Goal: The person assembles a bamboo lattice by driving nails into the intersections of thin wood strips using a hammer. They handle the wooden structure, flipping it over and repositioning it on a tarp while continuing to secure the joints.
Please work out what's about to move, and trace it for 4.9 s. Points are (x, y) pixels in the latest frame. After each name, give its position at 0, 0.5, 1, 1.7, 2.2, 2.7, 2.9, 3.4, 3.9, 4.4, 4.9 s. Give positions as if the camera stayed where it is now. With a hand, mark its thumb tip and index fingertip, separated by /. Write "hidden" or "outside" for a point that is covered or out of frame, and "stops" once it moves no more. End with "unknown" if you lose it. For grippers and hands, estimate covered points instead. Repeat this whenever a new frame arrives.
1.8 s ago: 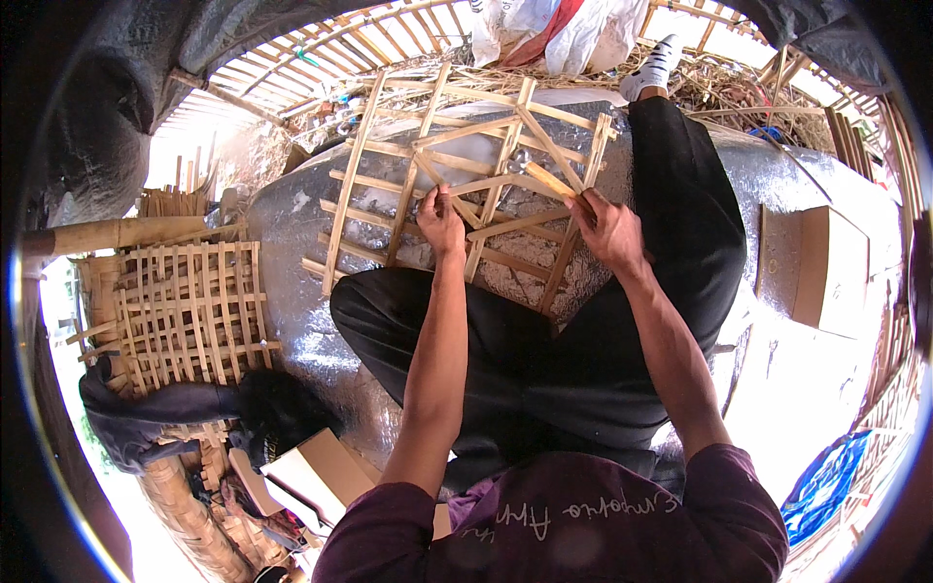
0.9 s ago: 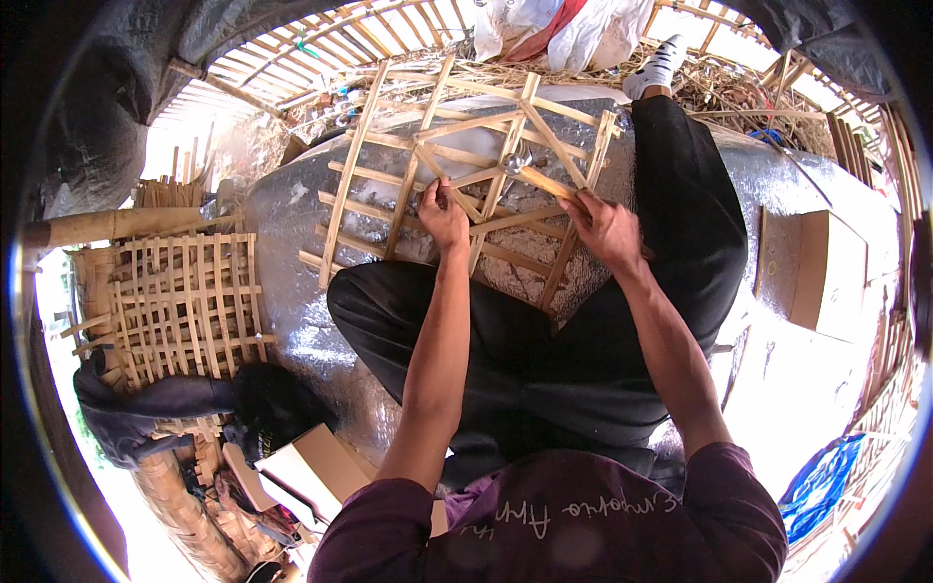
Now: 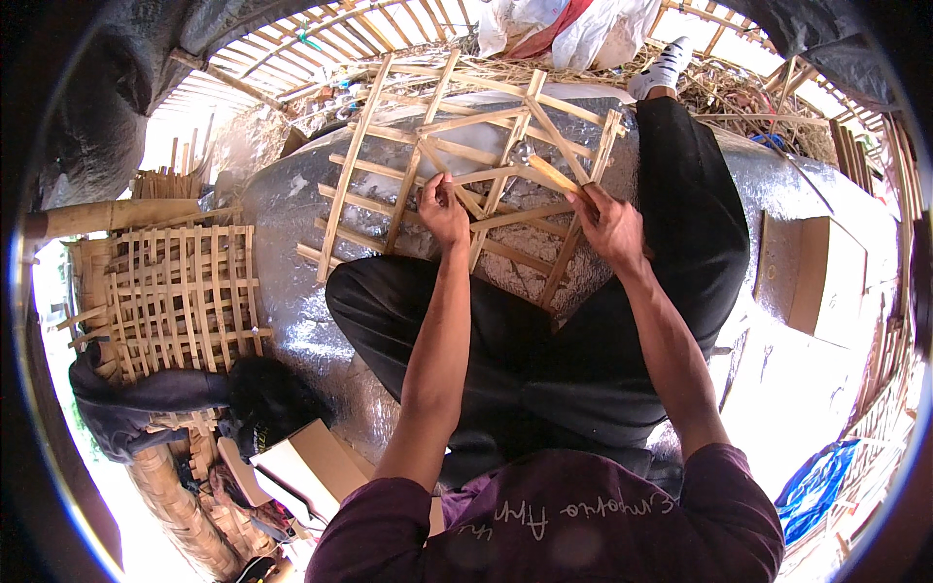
short bamboo strip: (483, 175) (480, 167) (479, 169) (480, 171) (480, 170) (478, 168) (489, 166) (491, 164) (491, 164) (491, 170) (503, 169)
left hand: (446, 175)/(444, 175) (449, 173)/(446, 174) (445, 173)/(441, 172) (450, 174)/(447, 171) (454, 176)/(447, 173) (484, 196)/(469, 171) (486, 197)/(471, 170) (489, 199)/(474, 169) (488, 198)/(473, 168) (492, 199)/(476, 170) (497, 183)/(491, 162)
right hand: (573, 198)/(585, 194) (570, 202)/(582, 200) (576, 197)/(587, 193) (570, 203)/(582, 197) (569, 202)/(581, 198) (571, 199)/(583, 196) (575, 195)/(586, 192) (568, 186)/(578, 183) (550, 179)/(562, 176) (554, 181)/(563, 176) (578, 187)/(589, 189)

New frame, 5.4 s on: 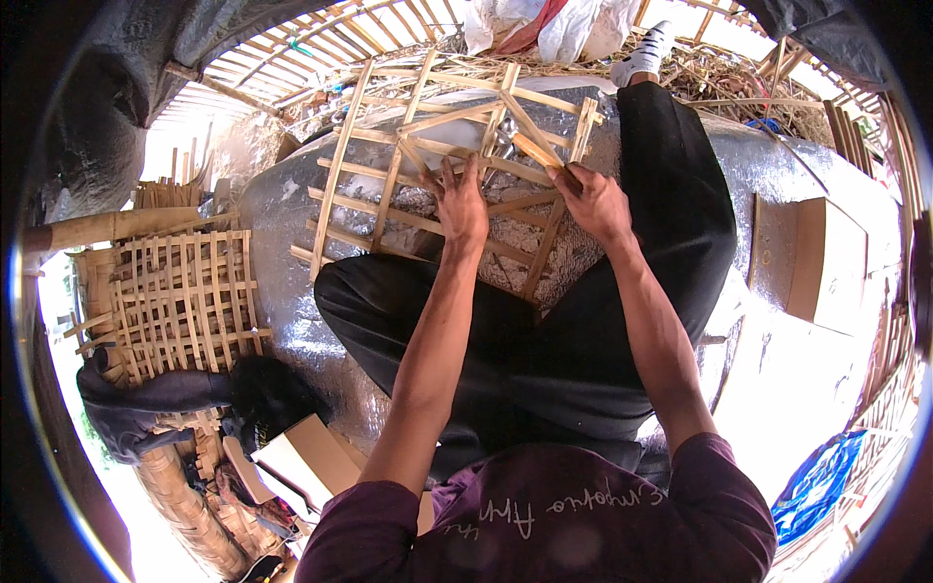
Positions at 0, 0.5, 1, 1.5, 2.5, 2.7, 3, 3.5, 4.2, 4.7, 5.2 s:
left hand: (475, 177)/(471, 154) (484, 175)/(472, 150) (477, 185)/(469, 158) (472, 175)/(469, 159) (492, 190)/(473, 163) (493, 192)/(473, 164) (476, 178)/(474, 156) (471, 177)/(471, 158) (467, 173)/(470, 156) (490, 185)/(476, 157) (494, 187)/(473, 159)

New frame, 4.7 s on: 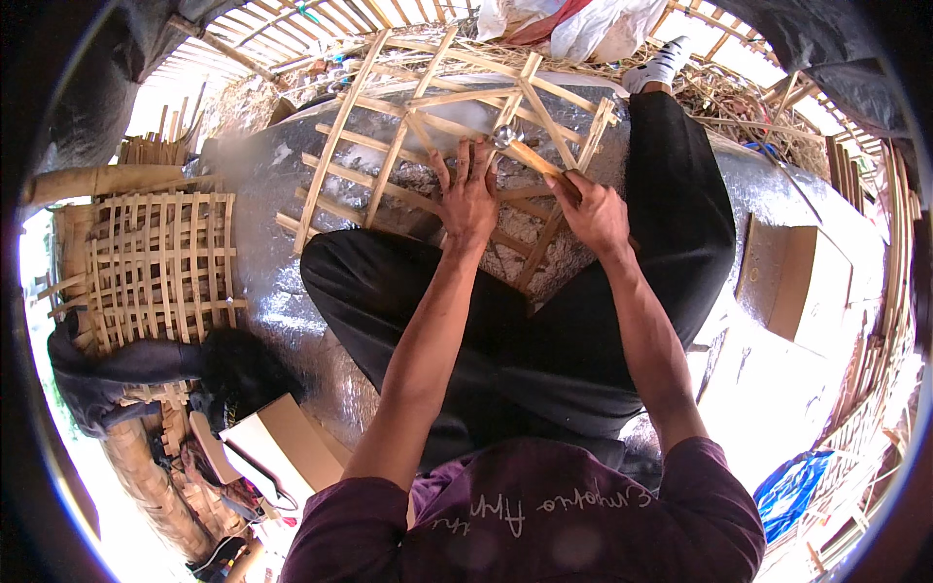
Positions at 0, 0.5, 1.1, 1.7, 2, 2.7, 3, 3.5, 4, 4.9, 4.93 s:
wooden-handled hammer: (541, 163) (546, 156) (545, 156) (545, 158) (541, 161) (539, 166) (536, 164) (536, 175) (575, 136) (564, 137) (558, 138)
left hand: (492, 171)/(481, 142) (497, 173)/(478, 143) (496, 174)/(475, 142) (498, 173)/(473, 142) (498, 174)/(474, 142) (498, 172)/(473, 141) (499, 173)/(474, 141) (498, 176)/(475, 142) (492, 178)/(473, 142) (461, 163)/(453, 158) (459, 163)/(451, 158)
right hand: (553, 182)/(566, 182) (560, 180)/(572, 180) (560, 181)/(572, 178) (560, 183)/(571, 181) (555, 183)/(568, 180) (553, 186)/(567, 179) (551, 183)/(564, 168) (549, 189)/(561, 175) (581, 162)/(592, 163) (572, 168)/(581, 160) (570, 171)/(579, 161)

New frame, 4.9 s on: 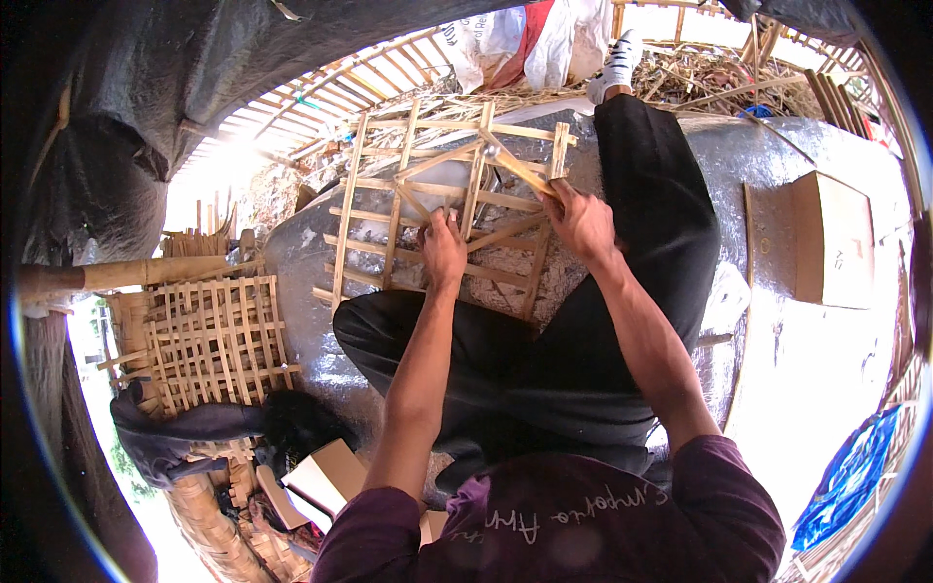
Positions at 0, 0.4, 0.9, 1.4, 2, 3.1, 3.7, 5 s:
wooden-handled hammer: (528, 173) (517, 220) (531, 199) (528, 211) (532, 204) (527, 191) (525, 209) (520, 186)
left hand: (455, 217)/(448, 214) (436, 219)/(424, 226) (443, 225)/(435, 233) stops
right hand: (545, 200)/(554, 189) (541, 219)/(525, 204) (552, 197)/(535, 181) (546, 192)/(531, 178) (551, 183)/(534, 173) (539, 190)/(530, 173) stops

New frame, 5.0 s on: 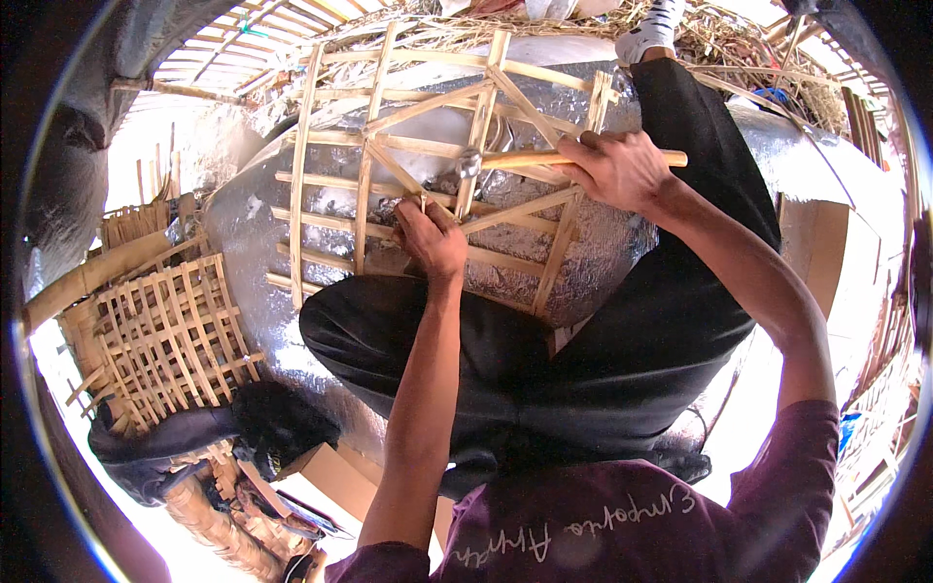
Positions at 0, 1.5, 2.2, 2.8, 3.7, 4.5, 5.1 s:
wooden-handled hammer: (545, 157) (549, 187) (556, 153) (550, 167) (604, 141) (586, 119) (584, 125)
short bamboo strip: (423, 203) (421, 202) (424, 200) (424, 197) (452, 179) (444, 167) (446, 168)
left hand: (430, 198)/(422, 206) (429, 202)/(424, 206) (431, 199)/(426, 203) (431, 197)/(426, 202) (468, 182)/(428, 152) (507, 198)/(455, 166) (504, 197)/(458, 163)
right hand: (566, 175)/(563, 148) (571, 173)/(563, 151) (568, 173)/(579, 160) (564, 182)/(569, 159) (611, 178)/(628, 191) (600, 161)/(620, 171) (599, 161)/(613, 165)

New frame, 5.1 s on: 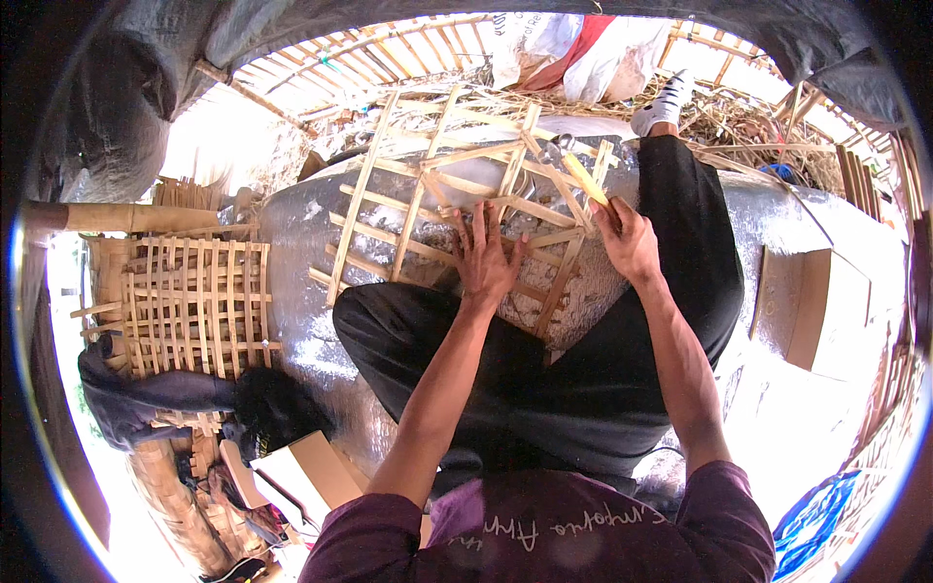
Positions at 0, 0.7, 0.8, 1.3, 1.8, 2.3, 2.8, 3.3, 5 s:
wooden-handled hammer: (588, 181) (573, 187) (555, 201) (543, 220) (542, 219) (543, 218) (540, 217) (572, 216) (579, 239)
left hand: (522, 237)/(489, 205) (521, 239)/(490, 203) (520, 240)/(490, 203) (482, 223)/(451, 201) (418, 203)/(414, 206) (404, 217)/(374, 189) (503, 223)/(475, 197) (505, 225)/(479, 200) (525, 345)/(515, 320)
right hand: (596, 208)/(609, 215) (583, 215)/(593, 210) (569, 225)/(578, 218) (555, 236)/(566, 224) (554, 237)/(561, 225) (558, 237)/(565, 225) (559, 231)/(567, 216) (587, 226)/(591, 204) unknown

